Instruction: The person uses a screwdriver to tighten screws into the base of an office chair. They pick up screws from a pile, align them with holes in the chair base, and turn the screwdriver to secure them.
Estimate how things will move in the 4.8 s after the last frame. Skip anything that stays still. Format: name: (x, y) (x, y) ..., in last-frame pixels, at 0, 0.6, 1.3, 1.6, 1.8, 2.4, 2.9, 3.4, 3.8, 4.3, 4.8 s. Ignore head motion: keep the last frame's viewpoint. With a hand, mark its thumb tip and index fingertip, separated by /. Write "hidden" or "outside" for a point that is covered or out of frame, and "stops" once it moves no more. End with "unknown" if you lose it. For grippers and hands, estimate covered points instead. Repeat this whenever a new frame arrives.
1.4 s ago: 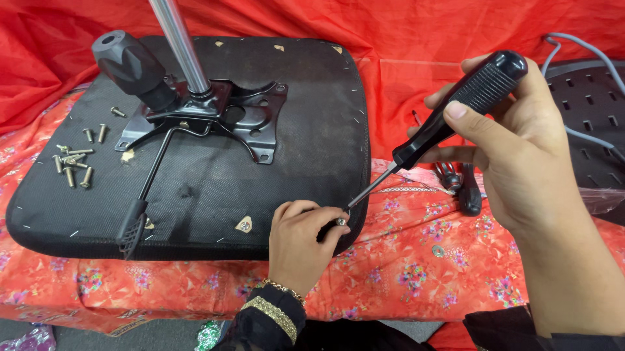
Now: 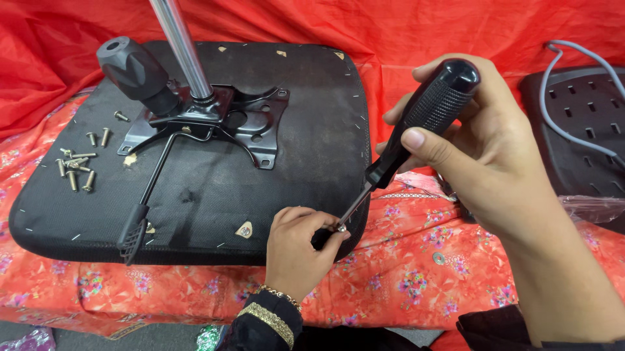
black-handled screwdriver: (408, 139) (408, 138) (361, 146) (361, 148) (356, 151) (355, 153) (353, 157) (350, 152) (360, 152) (357, 159) (360, 159)
left hand: (345, 231)/(337, 229) (345, 231)/(338, 228) (347, 233)/(341, 224) (345, 236)/(348, 221) (350, 236)/(347, 223) (344, 233)/(340, 214) (343, 233)/(342, 227) (347, 232)/(344, 218) (341, 235)/(339, 211) (343, 234)/(341, 226) (346, 234)/(337, 223)
right hand: (408, 136)/(425, 78) (401, 141)/(416, 77) (370, 145)/(361, 70) (339, 161)/(334, 88) (366, 147)/(332, 76) (361, 160)/(338, 89) (351, 175)/(328, 92) (345, 169)/(325, 76) (364, 163)/(338, 91) (362, 168)/(337, 96) (366, 170)/(336, 90)

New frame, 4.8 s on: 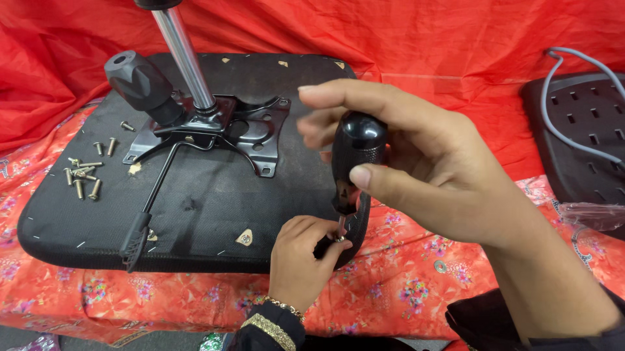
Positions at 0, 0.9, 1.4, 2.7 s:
black-handled screwdriver: (353, 170) (331, 177) (358, 173) (323, 161)
silver screw: (340, 239) (342, 239) (338, 243) (309, 246)
left hand: (347, 241)/(338, 230) (340, 241)/(343, 226) (340, 237)/(335, 195) (341, 185)/(338, 140)
right hand: (358, 180)/(329, 104) (343, 191)/(315, 125) (311, 194)/(344, 135) (301, 172)/(320, 110)

